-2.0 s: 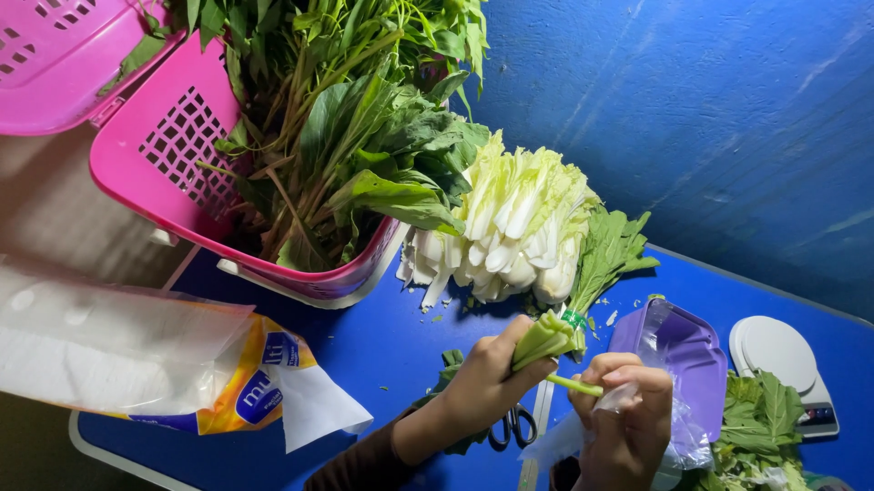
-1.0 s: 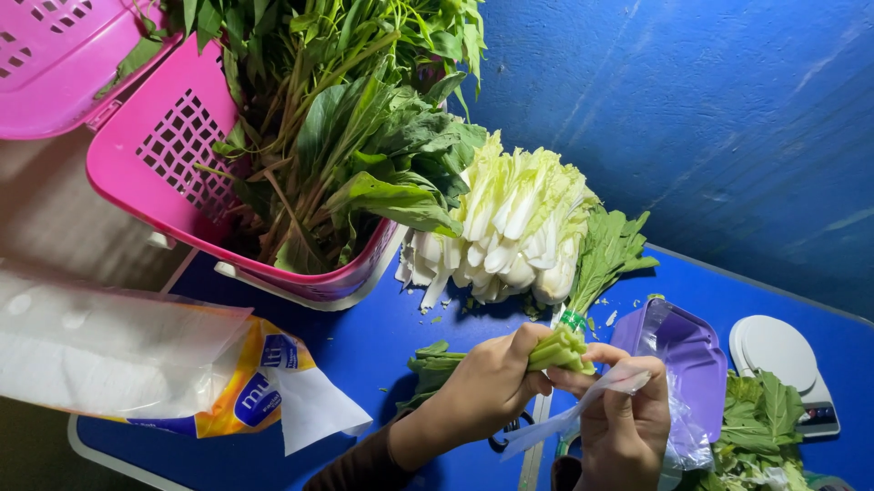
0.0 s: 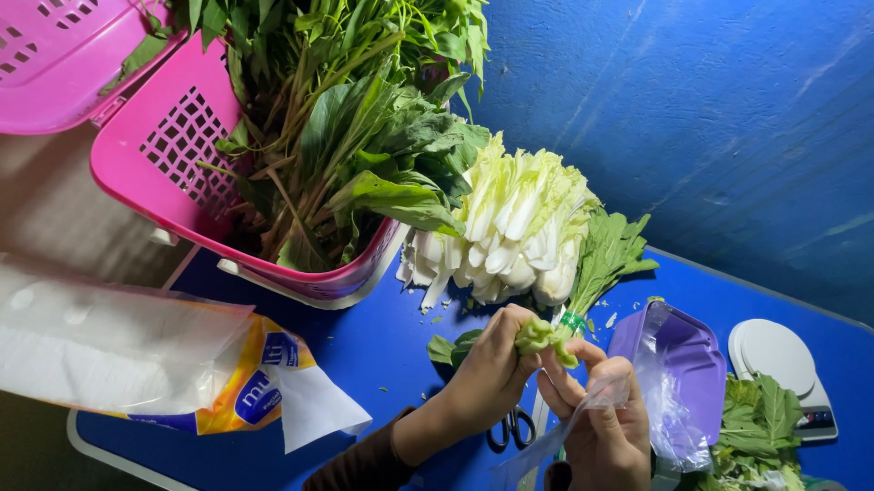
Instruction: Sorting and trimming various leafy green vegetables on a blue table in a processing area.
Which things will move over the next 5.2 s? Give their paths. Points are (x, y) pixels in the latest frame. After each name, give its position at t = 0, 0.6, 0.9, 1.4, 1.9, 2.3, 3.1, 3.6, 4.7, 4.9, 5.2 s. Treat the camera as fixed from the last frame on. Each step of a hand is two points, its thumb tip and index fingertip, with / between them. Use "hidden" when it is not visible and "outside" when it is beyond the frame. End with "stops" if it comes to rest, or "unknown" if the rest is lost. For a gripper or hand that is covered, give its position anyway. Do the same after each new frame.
loose bunch of green leafy stalks: (524, 341) (525, 343) (527, 346) (532, 356) (529, 361) (538, 367) (501, 369) (529, 363) (529, 373) (498, 374) (497, 387)
clear plastic strip: (571, 423) (577, 424) (571, 417) (554, 416) (559, 421) (595, 407) (578, 415) (592, 413) (554, 424) (525, 431) (616, 426)
left hand: (539, 352)/(533, 335) (533, 354)/(530, 338) (536, 356)/(533, 343) (547, 370)/(545, 356) (551, 374)/(540, 364) (557, 380)/(552, 361) (517, 324)/(513, 329) (556, 377)/(551, 343) (558, 393)/(549, 368) (561, 389)/(550, 368) (568, 404)/(569, 353)
right hand: (594, 394)/(590, 392) (606, 389)/(596, 384) (618, 374)/(606, 376) (571, 418)/(601, 339) (590, 375)/(593, 369) (573, 372)/(578, 371) (614, 398)/(625, 394) (578, 383)/(585, 382) (546, 382)/(582, 382) (537, 438)/(574, 348) (547, 406)/(576, 384)

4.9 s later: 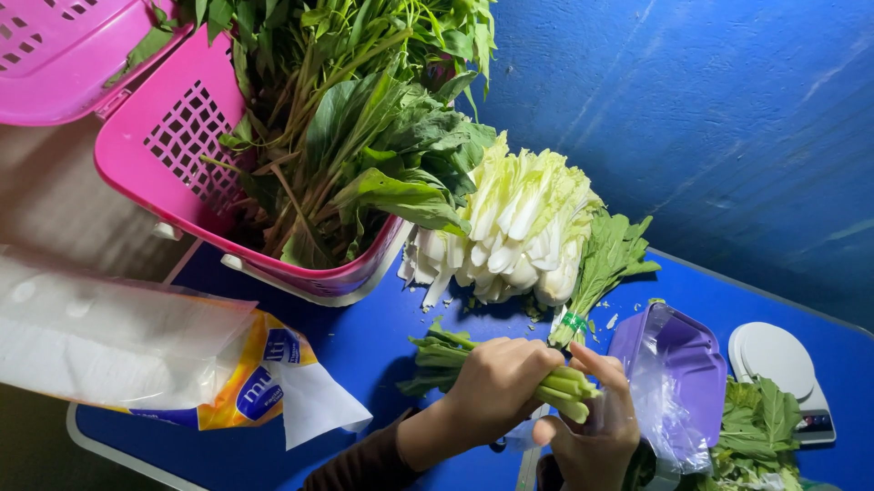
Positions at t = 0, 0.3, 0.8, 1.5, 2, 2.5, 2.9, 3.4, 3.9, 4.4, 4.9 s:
loose bunch of green leafy stalks: (503, 374) (502, 387) (511, 396) (498, 376) (509, 378) (520, 376) (521, 377) (520, 374) (522, 377) (525, 382) (486, 377)
clear plastic strip: (530, 431) (621, 427) (606, 436) (562, 439) (597, 436) (586, 428) (584, 428) (580, 429) (583, 424) (599, 442) (585, 414)
left hand: (567, 389)/(554, 369) (573, 405)/(574, 354) (571, 399)/(576, 390) (546, 382)/(538, 371) (555, 384)/(553, 330) (532, 380)/(548, 314) (539, 373)/(548, 313) (549, 379)/(543, 309) (559, 382)/(560, 354) (559, 395)/(553, 380) (553, 381)/(542, 382)
right hand: (542, 438)/(579, 349) (552, 407)/(581, 384) (550, 436)/(598, 373) (522, 405)/(547, 366) (552, 403)/(562, 390) (549, 385)/(559, 382) (545, 389)/(557, 385) (528, 391)/(552, 387) (533, 394)/(552, 384) (547, 397)/(562, 407) (532, 402)/(556, 373)

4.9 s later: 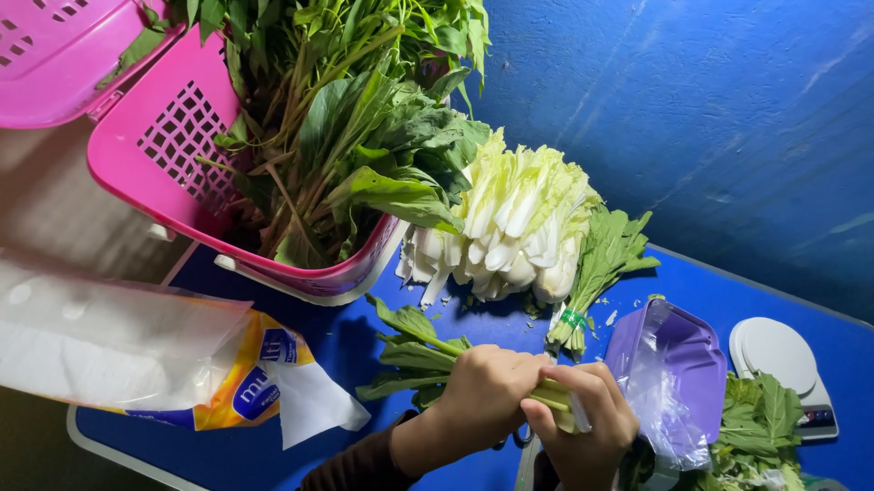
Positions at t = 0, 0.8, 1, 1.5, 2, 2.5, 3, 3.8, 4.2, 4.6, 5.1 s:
loose bunch of green leafy stalks: (481, 375) (478, 387) (486, 375) (508, 365) (514, 370) (514, 372) (509, 362) (465, 341) (496, 343) (505, 354) (490, 349)
clear plastic strip: (579, 412) (601, 389) (556, 407) (568, 409) (574, 413) (623, 410) (556, 418) (555, 394) (554, 358) (557, 364) (544, 346)
left hand: (548, 379)/(537, 380) (557, 393)/(550, 391) (555, 379)/(552, 368) (545, 376)/(557, 364) (551, 388)/(568, 370) (558, 391)/(553, 380) (562, 384)/(561, 358) (509, 332)/(522, 324) (528, 339)/(517, 336) (553, 366)/(550, 331) (534, 341)/(532, 334)
right hand: (526, 400)/(550, 371) (564, 365)/(566, 372) (571, 407)/(606, 326) (579, 372)/(591, 365) (583, 386)/(610, 386) (577, 410)/(631, 355) (569, 365)/(589, 342) (556, 373)/(548, 385) (533, 359)/(536, 359) (536, 362)/(538, 368) (540, 360)/(541, 350)

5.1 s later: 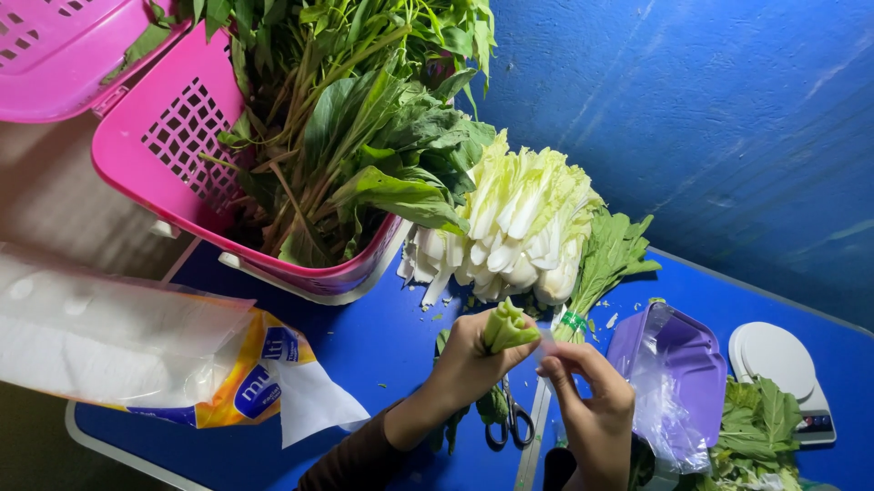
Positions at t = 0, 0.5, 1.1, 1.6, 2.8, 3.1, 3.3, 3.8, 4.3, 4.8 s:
loose bunch of green leafy stalks: (492, 349) (477, 354) (500, 369) (469, 355) (463, 356) (463, 356) (466, 359) (465, 358) (473, 355) (503, 361)
clear plastic strip: (546, 346) (540, 390) (565, 387) (549, 349) (548, 357) (551, 348) (550, 362) (546, 362) (534, 350) (528, 360)
left hand: (536, 342)/(534, 335) (521, 351)/(510, 269) (550, 398)/(533, 368) (516, 348)/(544, 304) (513, 344)/(539, 296) (517, 344)/(541, 302) (542, 351)/(565, 319) (539, 346)/(571, 308) (509, 345)/(536, 311) (539, 368)/(528, 357)
right hand: (542, 360)/(543, 350) (532, 395)/(534, 409) (560, 384)/(558, 407) (548, 361)/(540, 362) (552, 368)/(579, 346) (554, 359)/(597, 336) (544, 363)/(611, 318) (541, 369)/(597, 317) (538, 373)/(603, 331) (554, 372)/(596, 342)

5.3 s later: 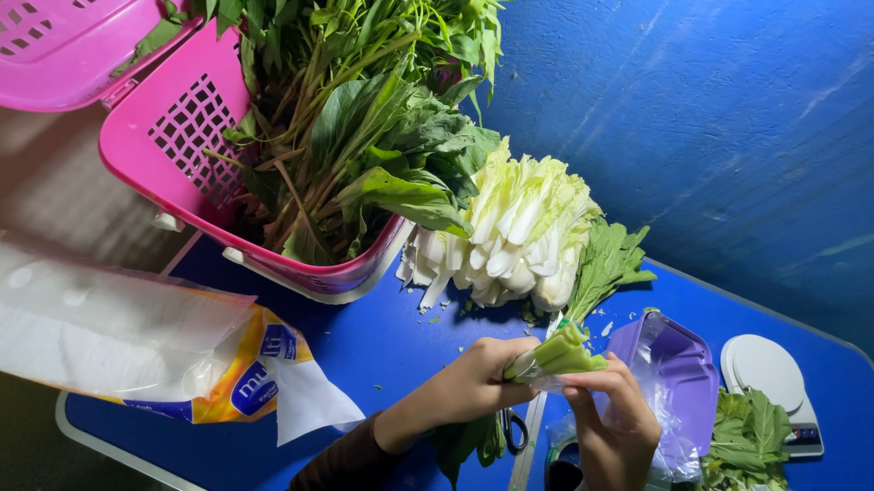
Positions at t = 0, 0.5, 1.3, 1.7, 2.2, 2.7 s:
loose bunch of green leafy stalks: (516, 376) (524, 402) (524, 407) (504, 389) (500, 381) (514, 404)
clear plastic strip: (535, 374) (541, 393) (541, 401) (520, 400) (530, 405) (533, 427)
left hand: (540, 389)/(530, 383) (547, 435)/(555, 410) (538, 439)/(549, 433) (533, 431)/(515, 398) (539, 396)/(527, 390) (542, 418)/(533, 411)
right hand: (567, 382)/(568, 379) (573, 379)/(580, 384) (567, 393)/(560, 390) (566, 405)/(563, 415) (562, 408)/(554, 394) (565, 425)/(549, 409)

